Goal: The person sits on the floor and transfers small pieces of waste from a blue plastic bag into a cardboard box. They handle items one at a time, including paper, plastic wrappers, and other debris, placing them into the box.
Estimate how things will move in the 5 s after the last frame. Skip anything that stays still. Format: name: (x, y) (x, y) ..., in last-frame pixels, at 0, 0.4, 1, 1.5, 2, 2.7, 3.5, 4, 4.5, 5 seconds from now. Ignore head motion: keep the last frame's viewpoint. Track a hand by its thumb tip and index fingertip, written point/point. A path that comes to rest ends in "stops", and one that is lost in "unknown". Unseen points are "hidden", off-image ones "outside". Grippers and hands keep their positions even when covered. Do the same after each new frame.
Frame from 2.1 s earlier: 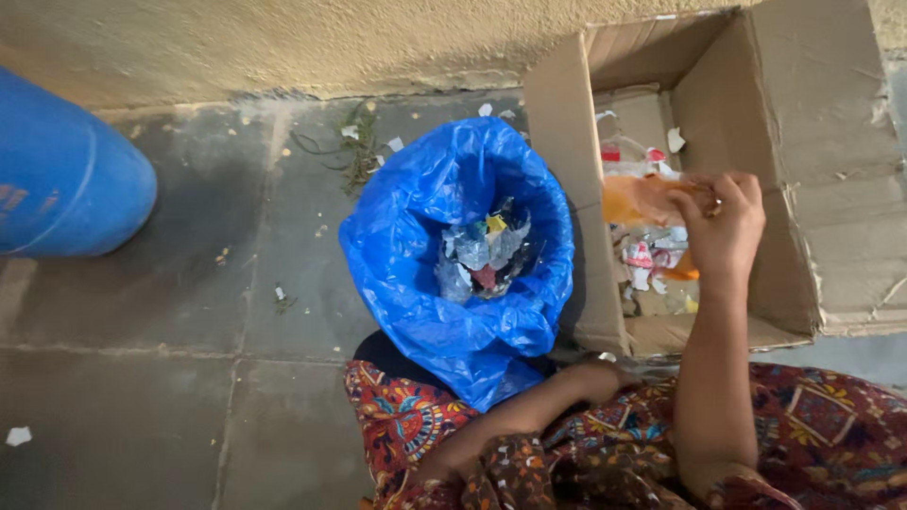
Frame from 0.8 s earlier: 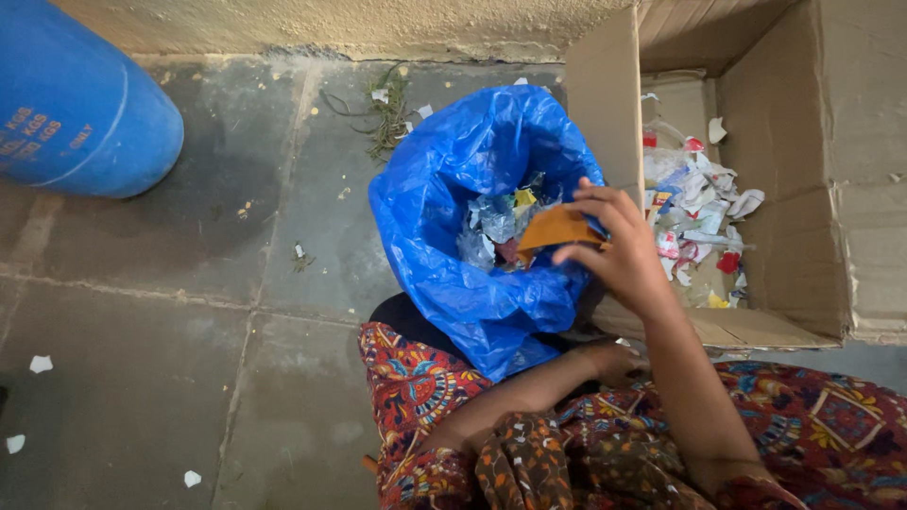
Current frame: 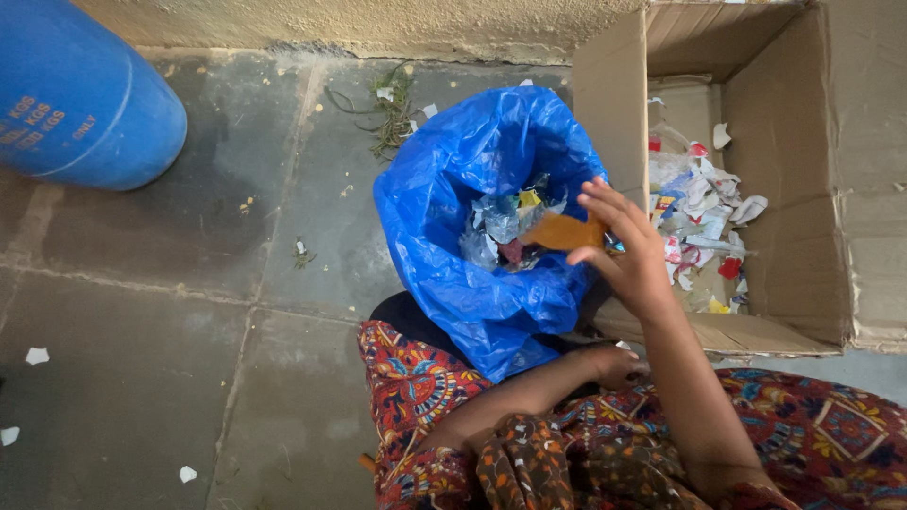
orange plastic strip: (564, 231) (567, 233) (560, 231) (558, 236) (556, 246) (535, 252) (519, 256) stops
blue and silver wrapper: hidden hidden hidden (644, 220) (515, 212) stops
left hand: (638, 385)/(653, 379) (638, 387)/(653, 375) (635, 391)/(642, 380) (643, 386)/(646, 378) (614, 371)/(625, 360) (583, 361)/(585, 351) (594, 363)/(594, 368) (517, 266)/(513, 255) (554, 360)/(553, 361) (562, 357)/(561, 357)
right hand: (566, 259)/(585, 199) (584, 229)/(608, 188) (598, 231)/(585, 209) (688, 212)/(685, 198) (597, 277)/(583, 240) (500, 283)/(501, 276) (583, 380)/(568, 369) (604, 397)/(595, 373) (593, 389)/(595, 389) (580, 387)/(574, 373)

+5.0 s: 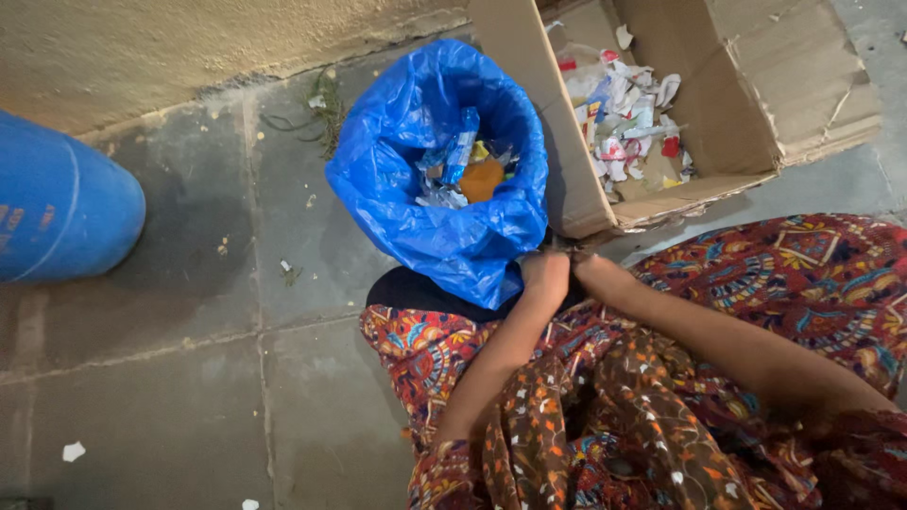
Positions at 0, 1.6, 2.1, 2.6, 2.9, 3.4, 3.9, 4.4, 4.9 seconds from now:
left hand: (557, 261)/(557, 263) (506, 252)/(501, 215) (487, 249)/(484, 212) (505, 253)/(499, 209) (616, 282)/(622, 249) (620, 316)/(626, 300) (656, 260)/(673, 230) (637, 235)/(630, 217) (537, 202)/(521, 184)

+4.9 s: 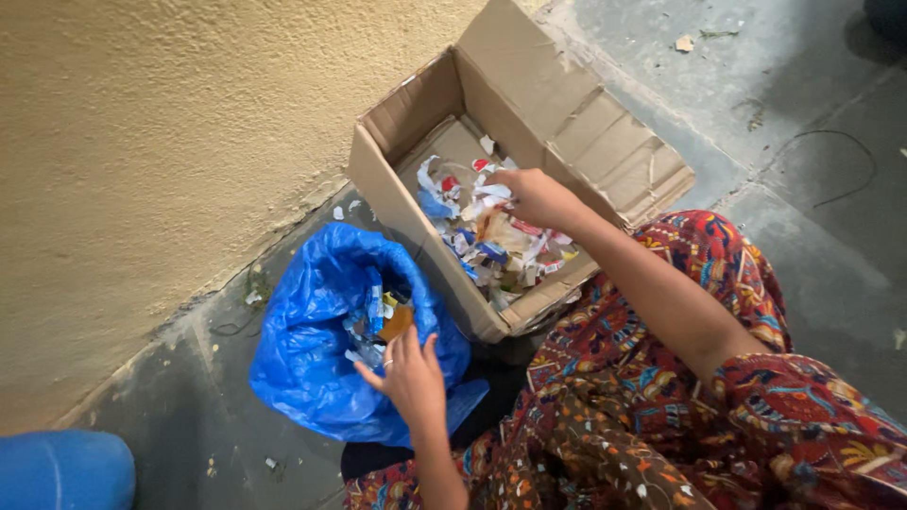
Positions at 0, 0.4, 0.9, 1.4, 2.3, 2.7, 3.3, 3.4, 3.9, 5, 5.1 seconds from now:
handful of white and red paper scraps: (492, 195) (484, 219) (479, 224) (469, 193) (472, 191) (491, 169) (490, 172) (484, 176) (481, 186) stops
cream paper scrap: hidden hidden hidden (469, 223) (383, 322) stops
small white paper scrap: hidden hidden (408, 269) (329, 347) hidden hidden hidden hidden hidden hidden hidden
left hand: (432, 339)/(412, 330) (470, 325)/(435, 290) (401, 290)/(399, 285) (464, 247)/(418, 223) (439, 222)/(421, 208) (388, 257)/(365, 247) (343, 276)/(348, 266) (326, 321)/(327, 312) (479, 223)/(460, 206) (348, 283)/(330, 294) (346, 299)/(323, 308)
right hand: (512, 209)/(488, 182) (507, 230)/(475, 206) (478, 220)/(469, 202) (470, 193)/(464, 180) (471, 186)/(466, 177) (480, 156)/(468, 155) (479, 167)/(464, 164) (478, 166)/(464, 164) (486, 181)/(472, 174) (476, 187)/(468, 182) (478, 187)/(468, 181)

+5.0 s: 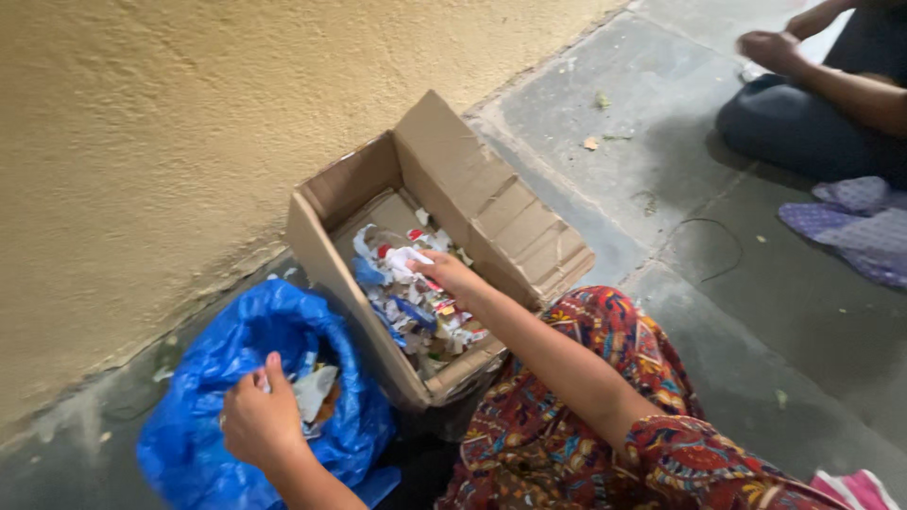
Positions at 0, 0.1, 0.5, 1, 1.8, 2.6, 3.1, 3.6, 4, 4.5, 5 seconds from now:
handful of white and red paper scraps: (410, 264) (409, 265) (397, 299) (394, 311) (391, 296) (382, 315) (409, 255) (403, 266) (413, 259) (388, 296) (391, 308)
pointed white paper scrap: hidden hidden hidden hidden hidden hidden hidden hidden (275, 373) (274, 423) hidden
left hand: (278, 363)/(259, 375) (275, 379)/(250, 391) (383, 317)/(375, 310) (395, 329)/(366, 307) (303, 392)/(292, 382) (356, 338)/(347, 328) (309, 372)/(307, 366) (386, 316)/(381, 311) (291, 396)/(288, 393) (344, 380)/(327, 370) (321, 393)/(313, 386)
right hand: (408, 265)/(402, 260) (410, 265)/(402, 260) (396, 307)/(387, 297) (390, 310)/(377, 299) (392, 301)/(385, 294) (375, 325)/(366, 319) (394, 247)/(391, 245) (394, 240)/(390, 240) (404, 233)/(405, 231) (369, 298)/(371, 287) (370, 303)/(374, 300)

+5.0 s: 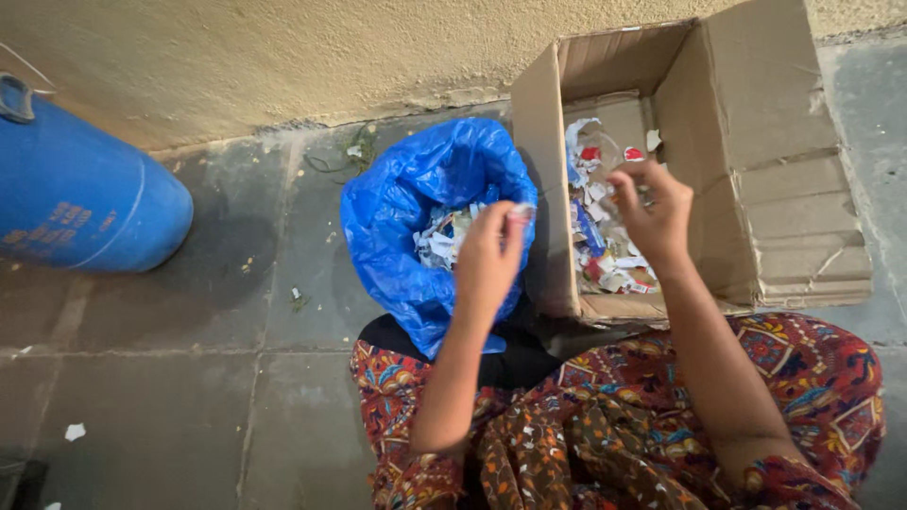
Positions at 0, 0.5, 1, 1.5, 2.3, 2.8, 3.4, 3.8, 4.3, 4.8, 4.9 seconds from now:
bin lined with blue plastic bag: (437, 231) (442, 224) (444, 201) stops
handful of white and red paper scraps: (631, 194) (670, 169) (566, 225) (610, 187) (635, 172) (546, 213) (546, 210) hidden hidden hidden hidden
left hand: (516, 221)/(513, 210) (524, 264)/(518, 227) (569, 248)/(561, 230) (515, 211)/(489, 181) (477, 198)/(469, 178) (532, 213)/(528, 206) (549, 220)/(542, 199) (463, 201)/(440, 176) (592, 249)/(560, 214) (518, 214)/(528, 204) (487, 203)/(489, 190)
right hand: (616, 174)/(620, 174) (667, 138)/(658, 152) (575, 192)/(568, 193) (622, 167)/(604, 175) (636, 169)/(637, 147) (549, 222)/(561, 167) (588, 222)/(568, 158) (607, 215)/(633, 165) (605, 302)/(596, 284) (606, 212)/(616, 197) (610, 196)/(617, 189)

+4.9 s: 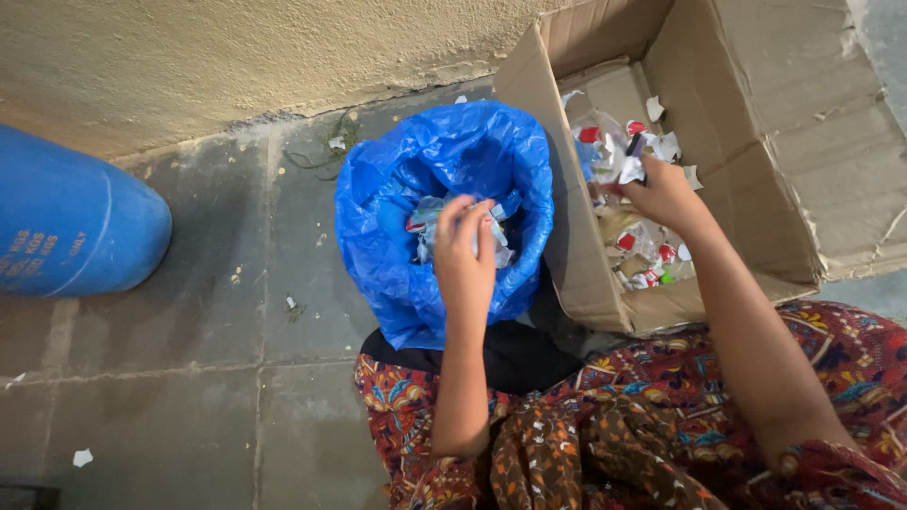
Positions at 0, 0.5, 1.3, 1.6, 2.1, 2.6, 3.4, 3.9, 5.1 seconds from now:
handful of mixed paper and foil scraps: (628, 164) (640, 137) (623, 143) (603, 154) (603, 154) (580, 173) (589, 172) (557, 203) (667, 124)
yellowish clear wrapper: hidden (607, 209) (447, 223) stops
narrow white paper strip: hidden hidden hidden (572, 223) (456, 228) hidden hidden hidden hidden
left hand: (489, 220)/(489, 204) (612, 257)/(606, 215) (526, 225)/(499, 196) (552, 231)/(547, 221) (548, 233)/(547, 210) (481, 220)/(473, 203) (497, 218)/(478, 195) (513, 219)/(511, 207) (568, 166)/(555, 130)
right hand: (617, 186)/(623, 176) (631, 156)/(622, 148) (636, 146)/(619, 154) (615, 158)/(599, 168) (605, 164)/(595, 169) (585, 181)/(579, 197) (592, 176)/(584, 195) (560, 216)/(558, 220) (661, 131)/(651, 140)

